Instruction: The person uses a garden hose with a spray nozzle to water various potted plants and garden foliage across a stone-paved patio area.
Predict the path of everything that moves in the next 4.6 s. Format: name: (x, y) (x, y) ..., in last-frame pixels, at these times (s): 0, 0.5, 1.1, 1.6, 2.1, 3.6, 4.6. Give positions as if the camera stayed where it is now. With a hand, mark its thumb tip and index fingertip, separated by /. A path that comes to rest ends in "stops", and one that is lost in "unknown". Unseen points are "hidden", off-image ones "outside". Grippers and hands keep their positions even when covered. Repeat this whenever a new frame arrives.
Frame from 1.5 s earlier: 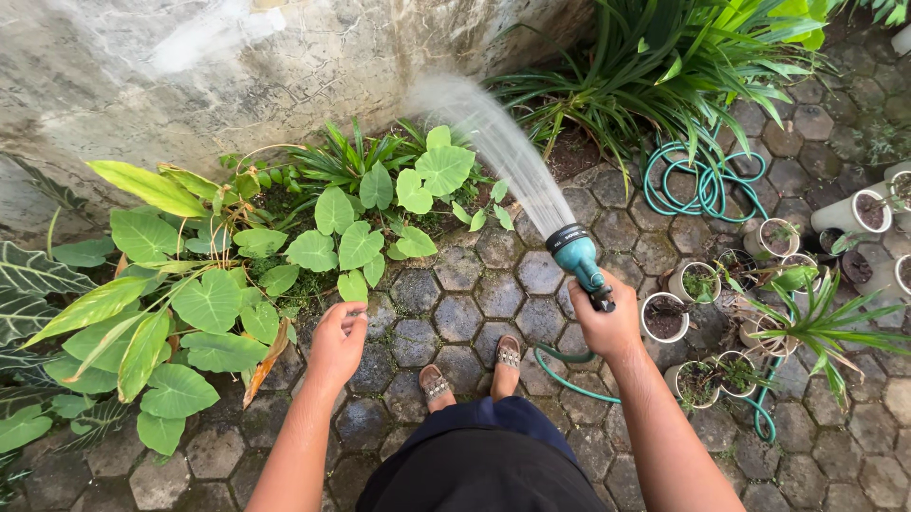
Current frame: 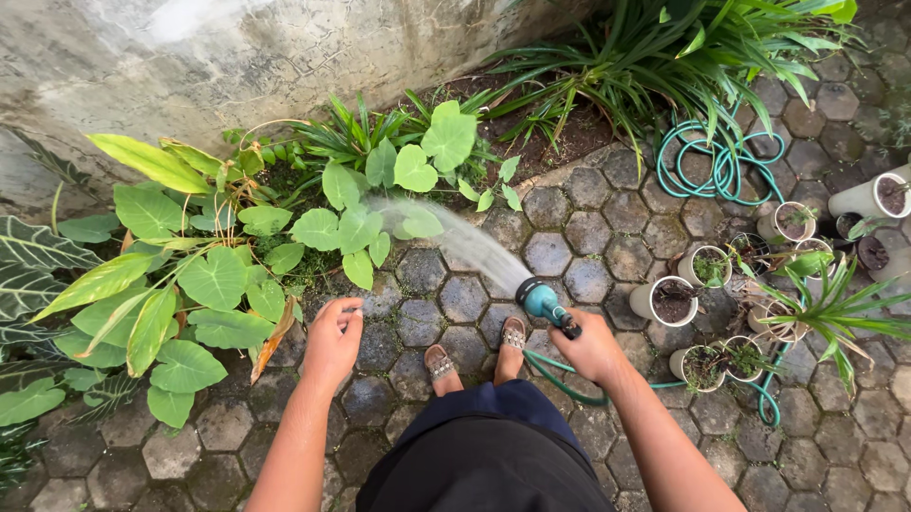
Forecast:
teal spray nozzle on garden hose: (545, 304) (603, 296) (679, 296) (753, 235) (750, 230) (726, 204) (852, 201)
left hand: (358, 314)/(359, 302) (367, 305)/(368, 293) (426, 263)/(427, 253) (501, 205)/(500, 197) (572, 168)/(571, 160) (573, 183)/(571, 177) (608, 175)/(606, 169)
right hand: (552, 331)/(558, 329) (605, 328)/(607, 314) (676, 324)/(676, 325) (745, 255)/(746, 257) (742, 255)/(736, 256) (721, 225)/(719, 227) (825, 213)/(818, 219)

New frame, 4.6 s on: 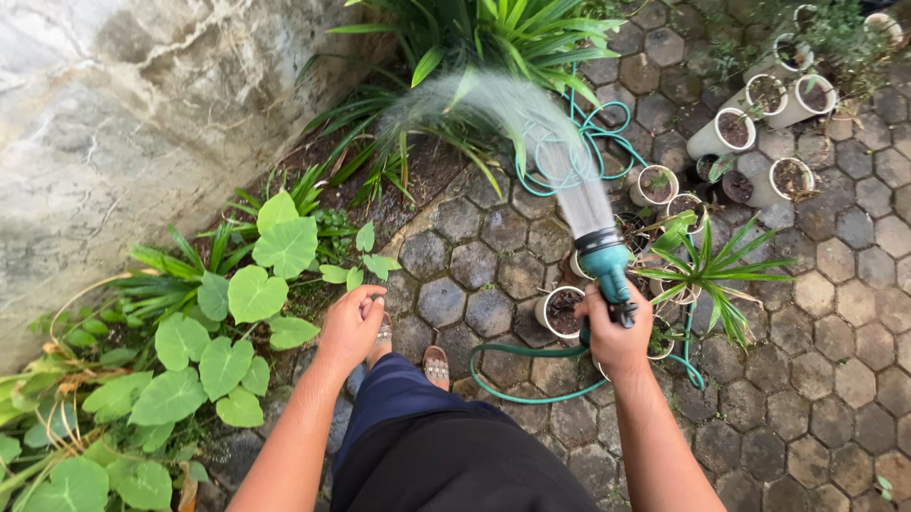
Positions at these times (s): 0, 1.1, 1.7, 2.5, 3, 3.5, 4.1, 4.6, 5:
teal spray nozzle on garden hose: (608, 270) (562, 195) (520, 231) (522, 229) (461, 222) (443, 237) (432, 243) (419, 250) (467, 248)
left hand: (380, 303)/(380, 293) (367, 209)/(372, 203) (382, 198)/(390, 194) (383, 197)/(391, 193) (361, 198)/(368, 193) (357, 215)/(365, 209) (353, 235)/(360, 230) stops
right hand: (588, 289)/(586, 296) (547, 218)/(550, 224) (503, 248)/(506, 251) (508, 246)/(512, 247) (448, 247)/(452, 245) (439, 262)/(440, 260) (429, 269)/(437, 273) (419, 273)/(426, 276) (459, 270)/(465, 275)

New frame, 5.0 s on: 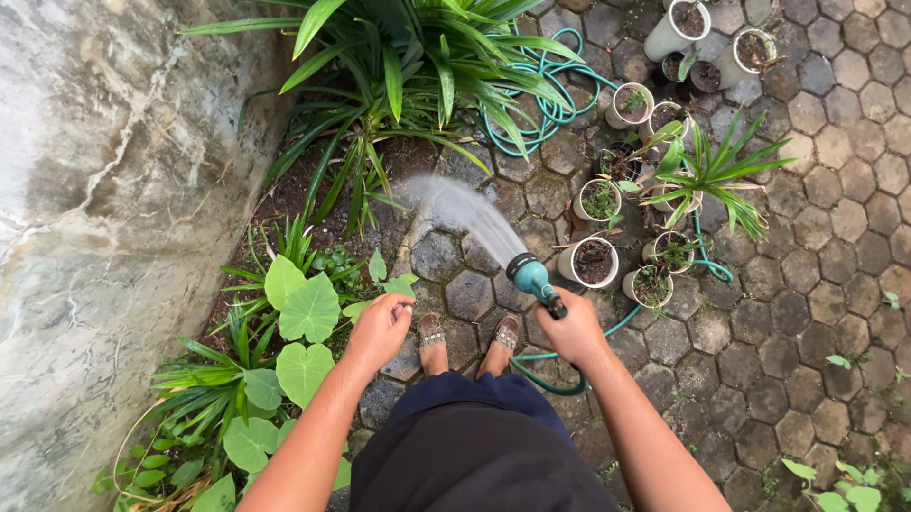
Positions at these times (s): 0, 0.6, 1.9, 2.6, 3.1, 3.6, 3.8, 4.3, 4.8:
teal spray nozzle on garden hose: (534, 282) (536, 295) (554, 292) (554, 302) (560, 285) (548, 300) (557, 294) (575, 290) (599, 329)
left hand: (408, 311)/(409, 303) (418, 307)/(418, 301) (414, 301)/(415, 293) (426, 299)/(426, 292) (417, 301)/(418, 294) (416, 300)/(417, 292) (417, 302)/(418, 294) (421, 303)/(422, 295) (449, 298)/(451, 291)
right hand: (537, 309)/(541, 309) (546, 321)/(550, 320) (562, 320)/(564, 320) (561, 328)/(569, 328) (560, 318)/(563, 317) (557, 330)/(563, 331) (562, 323)/(565, 324) (572, 313)/(575, 310) (596, 356)/(598, 350)

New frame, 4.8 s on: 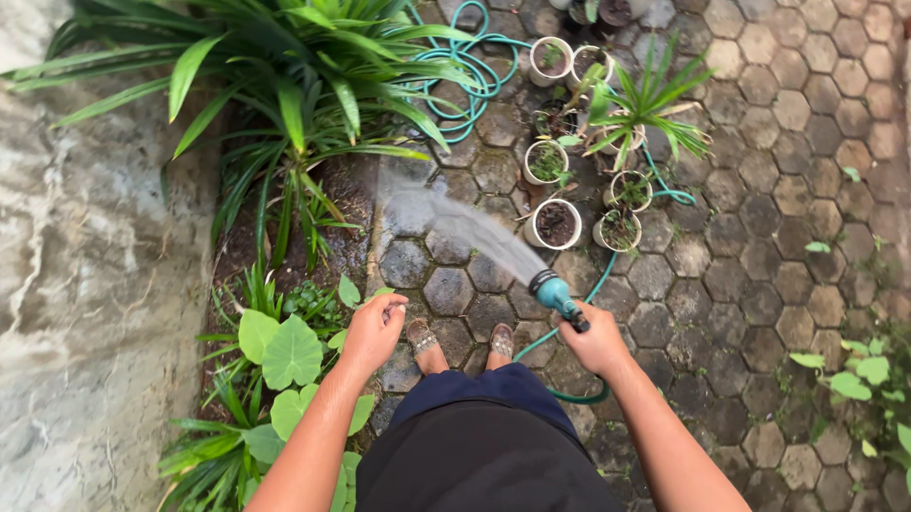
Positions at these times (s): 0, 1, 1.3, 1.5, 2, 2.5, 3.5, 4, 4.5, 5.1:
teal spray nozzle on garden hose: (555, 296) (701, 305) (704, 309) (710, 310) (714, 315) (696, 339) (708, 346) (744, 356) (748, 348) (794, 321)
left hand: (401, 310)/(402, 302) (535, 306)/(535, 299) (574, 310)/(571, 304) (586, 315)/(582, 308) (602, 310)/(598, 303) (593, 316)/(589, 309) (597, 325)/(593, 318) stops
right hand: (559, 323)/(561, 316) (695, 327)/(699, 337) (701, 333)/(703, 335) (709, 333)/(710, 336) (711, 337)/(712, 342) (699, 362)/(702, 369) (708, 368)/(710, 376) (742, 375)/(744, 385) (746, 367)/(746, 374) (785, 340)/(785, 354)

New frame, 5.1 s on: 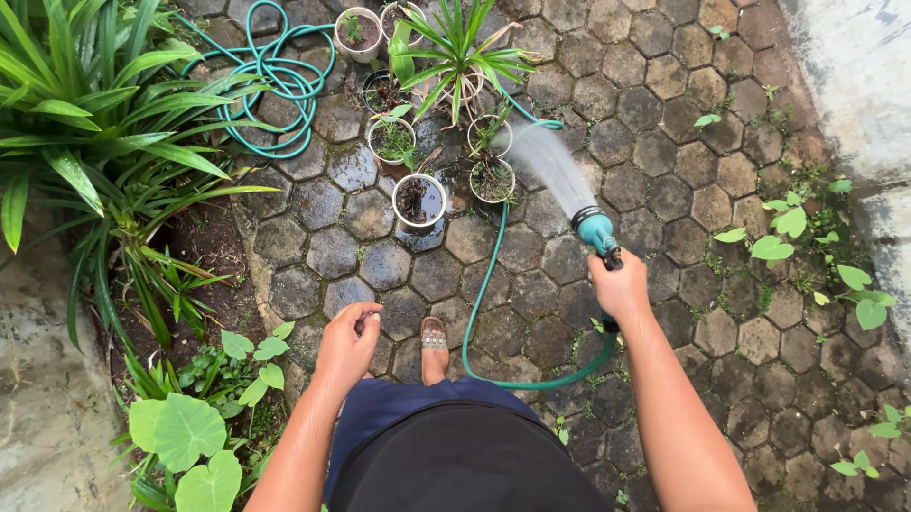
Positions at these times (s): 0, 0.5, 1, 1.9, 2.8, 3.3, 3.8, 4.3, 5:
teal spray nozzle on garden hose: (598, 233) (605, 232) (605, 221) (592, 137) (553, 151) (532, 126) (534, 117) (574, 118) (453, 234)
left hand: (375, 317)/(378, 308) (375, 317)/(378, 308) (371, 320)/(373, 312) (356, 324)/(359, 315) (345, 329)/(349, 318) (338, 339)/(341, 329) (341, 334)/(344, 325) (348, 327)/(351, 318) (343, 339)/(344, 330)
right hand: (593, 257)/(601, 270) (599, 255)/(606, 267) (598, 246)/(606, 256) (591, 170)/(601, 181) (557, 184)/(567, 189) (532, 164)/(538, 171) (530, 153)/(539, 158) (564, 152)/(569, 162) (469, 261)/(470, 254)

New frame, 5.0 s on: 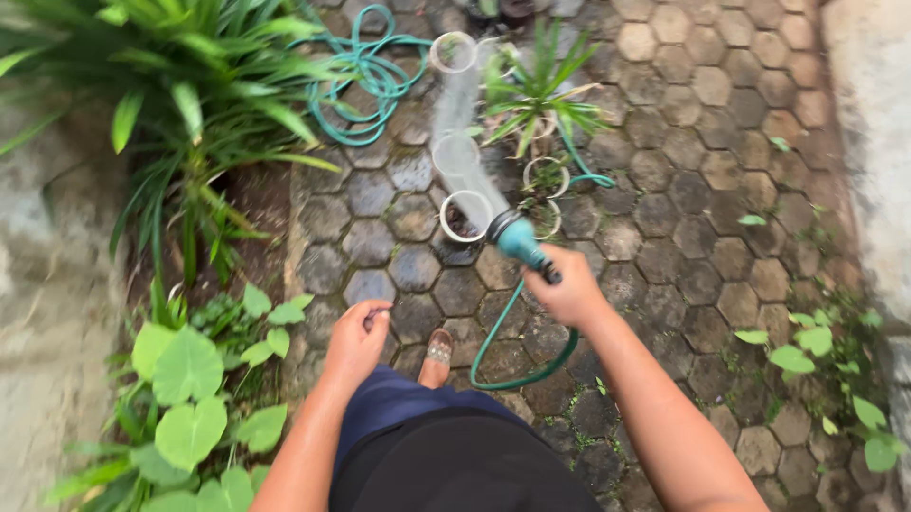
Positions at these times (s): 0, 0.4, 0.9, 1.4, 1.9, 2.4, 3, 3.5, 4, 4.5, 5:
teal spray nozzle on garden hose: (521, 243) (396, 327) (321, 352) (260, 413) (218, 431) (218, 450) (247, 375) (234, 412) (245, 425) (310, 342) (313, 388)
left hand: (385, 315)/(388, 307) (363, 349)/(363, 340) (292, 430)/(293, 421) (221, 499)/(224, 486) outside/(216, 505) outside/(201, 510) (210, 507)/(212, 492) (215, 503)/(218, 487) stops
right hand: (530, 272)/(531, 266) (417, 350)/(418, 342) (344, 371)/(348, 359) (286, 432)/(295, 418) (246, 460)/(245, 446) (240, 475)/(250, 461) (258, 398)/(270, 394) (254, 444)/(260, 433) (269, 446)/(276, 436) (322, 369)/(329, 359) (332, 412)/(340, 401)

